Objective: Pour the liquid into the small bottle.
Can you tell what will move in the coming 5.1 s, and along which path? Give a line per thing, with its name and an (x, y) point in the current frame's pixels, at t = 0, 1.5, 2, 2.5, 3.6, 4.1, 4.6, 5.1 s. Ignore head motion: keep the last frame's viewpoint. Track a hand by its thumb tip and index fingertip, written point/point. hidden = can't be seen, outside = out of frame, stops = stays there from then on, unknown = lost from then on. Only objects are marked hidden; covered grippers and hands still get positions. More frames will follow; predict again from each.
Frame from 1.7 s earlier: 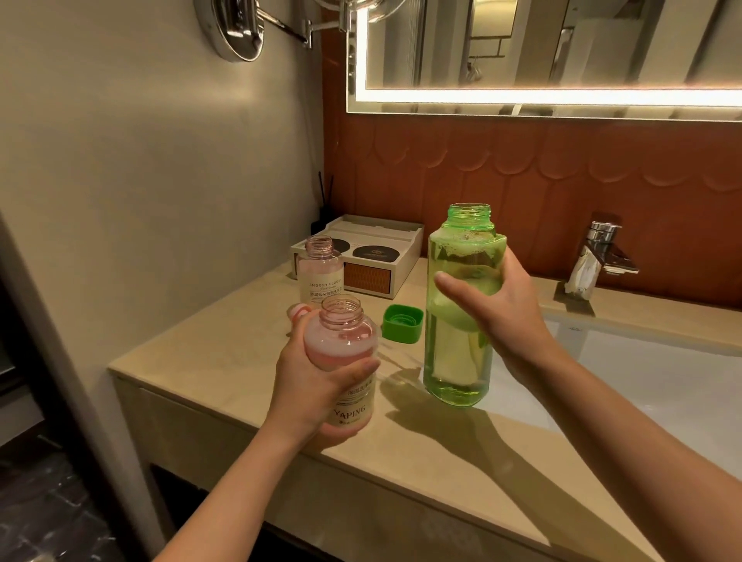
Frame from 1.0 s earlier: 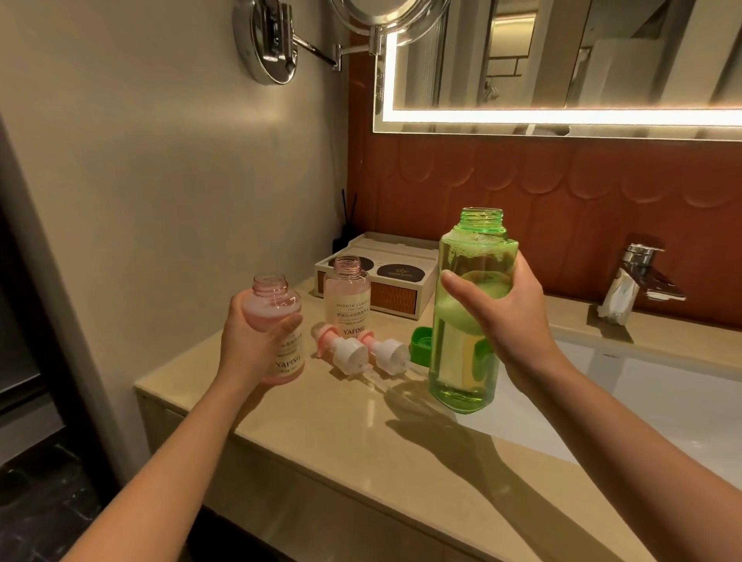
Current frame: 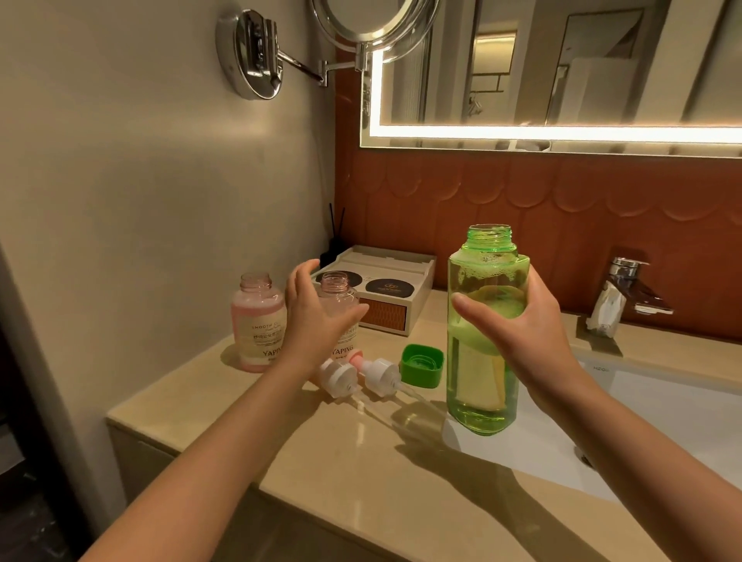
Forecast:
small pink bottle: (336, 315) (465, 452) (475, 460) (479, 454) stops
tall green bottle: (486, 333) (597, 411) (624, 438) (620, 419) (639, 384) (640, 378) stops
left hand: (366, 303)/(317, 254) (520, 479)/(468, 377) (532, 493)/(466, 398) (528, 479)/(474, 395) (539, 487)/(479, 395) (526, 478)/(478, 397) (530, 479)/(478, 397) (542, 490)/(480, 395)
right hand: (454, 300)/(477, 260) (548, 396)/(556, 328) (569, 447)/(560, 349) (559, 459)/(540, 338) (569, 445)/(534, 314) (568, 441)/(532, 314) stops

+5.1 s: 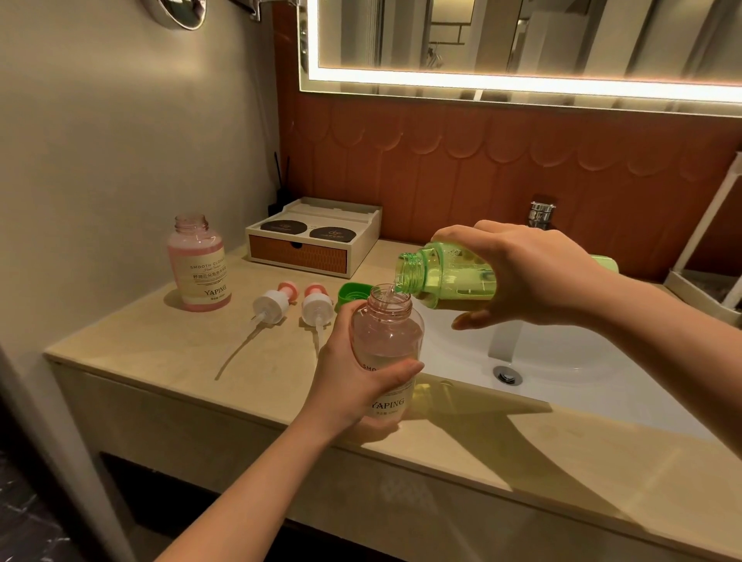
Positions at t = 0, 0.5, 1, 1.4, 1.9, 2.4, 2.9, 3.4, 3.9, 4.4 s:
tall green bottle: (504, 276) (507, 273) (509, 270) (509, 270) (511, 267) (512, 265) (513, 262) (514, 258) (514, 253) (511, 250)
right hand: (448, 330)/(428, 234) (452, 330)/(428, 235) (454, 325)/(427, 231) (455, 327)/(428, 233) (457, 324)/(426, 230) (457, 323)/(427, 231) (458, 322)/(427, 226) (459, 319)/(426, 225) stops

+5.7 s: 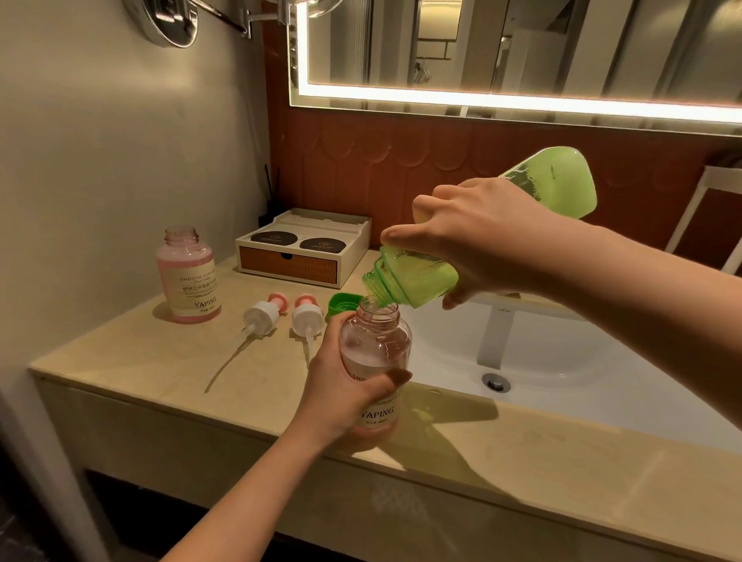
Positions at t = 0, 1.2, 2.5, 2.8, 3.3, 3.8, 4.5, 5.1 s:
small pink bottle: (374, 365) (374, 366) (373, 371) (346, 351) (232, 293) (192, 306) (192, 300) (180, 295)
tall green bottle: (482, 232) (478, 220) (457, 331) (424, 318) (358, 249) (317, 220) (275, 248) (270, 249)
left hand: (411, 377)/(373, 316) (416, 377)/(373, 315) (412, 384)/(371, 319) (385, 358)/(345, 299) (260, 282)/(216, 239) (210, 296)/(174, 263) (201, 284)/(160, 255) (233, 261)/(236, 251)
right hand: (442, 310)/(380, 226) (434, 292)/(371, 226) (408, 330)/(413, 267) (396, 295)/(404, 253) (334, 209)/(355, 196) (291, 194)/(326, 185) (242, 228)/(273, 214) (303, 234)/(304, 233)

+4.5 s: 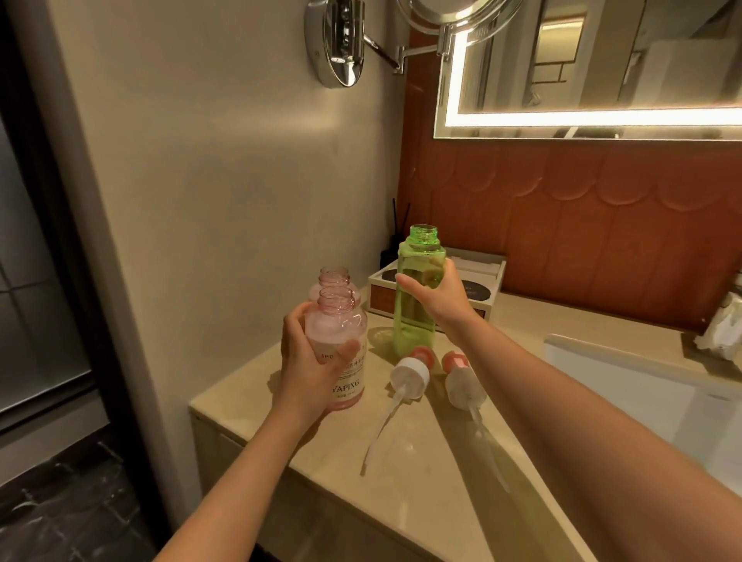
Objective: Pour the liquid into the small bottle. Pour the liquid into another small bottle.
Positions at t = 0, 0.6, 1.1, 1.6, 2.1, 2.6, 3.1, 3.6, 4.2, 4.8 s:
left hand: (368, 342)/(319, 301) (431, 330)/(423, 312) outside outside outside outside outside outside outside outside
right hand: (394, 272)/(421, 255) (483, 289)/(480, 285) outside outside unknown

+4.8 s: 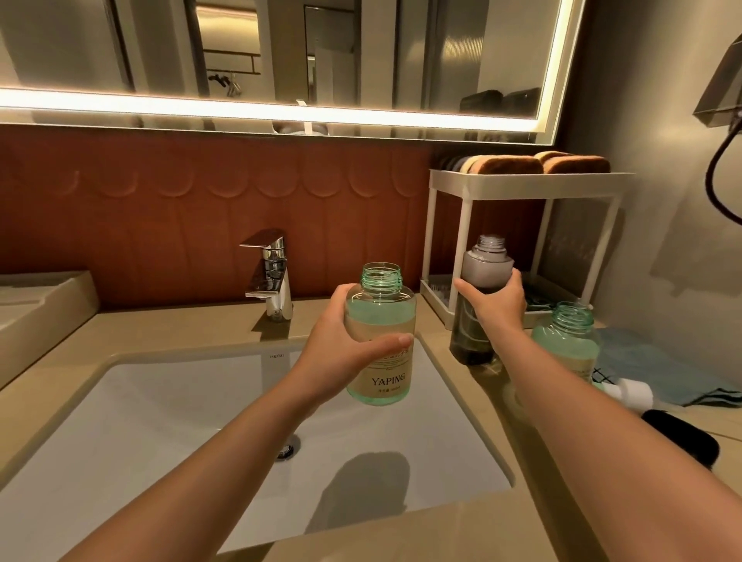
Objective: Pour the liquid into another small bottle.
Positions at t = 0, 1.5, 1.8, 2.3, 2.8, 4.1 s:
small mint-green bottle: (380, 336) (372, 560) outside (380, 537) (380, 524) (380, 523)
tall clear grey bottle: (480, 301) (544, 457) (531, 459) (516, 436) (519, 414) (530, 382)
left hand: (413, 339)/(382, 287) outside/(370, 463) outside/(376, 448) outside/(380, 438) (435, 547)/(385, 436) (431, 545)/(383, 433)
right hand: (456, 279)/(500, 263) (507, 525)/(535, 390) (473, 530)/(500, 406) (462, 520)/(465, 384) (466, 505)/(457, 371) (475, 491)/(445, 364)

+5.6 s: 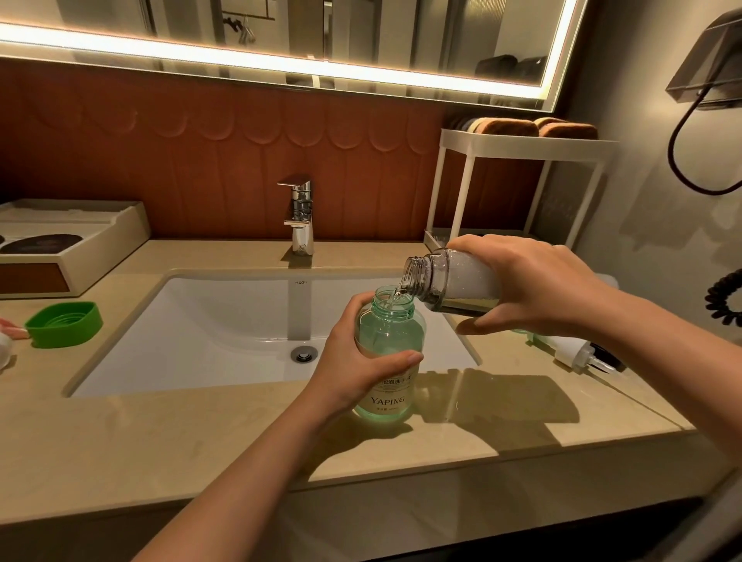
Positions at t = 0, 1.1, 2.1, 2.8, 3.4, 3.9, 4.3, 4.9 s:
tall clear grey bottle: (508, 285) (510, 279) (512, 279) (512, 276) (513, 274) (513, 271) (512, 272) (496, 300)
right hand: (453, 333)/(440, 249) (452, 328)/(438, 236) (454, 328)/(438, 233) (452, 326)/(435, 234) (454, 325)/(434, 234) (455, 324)/(433, 232) (452, 322)/(432, 230) (443, 337)/(434, 246)

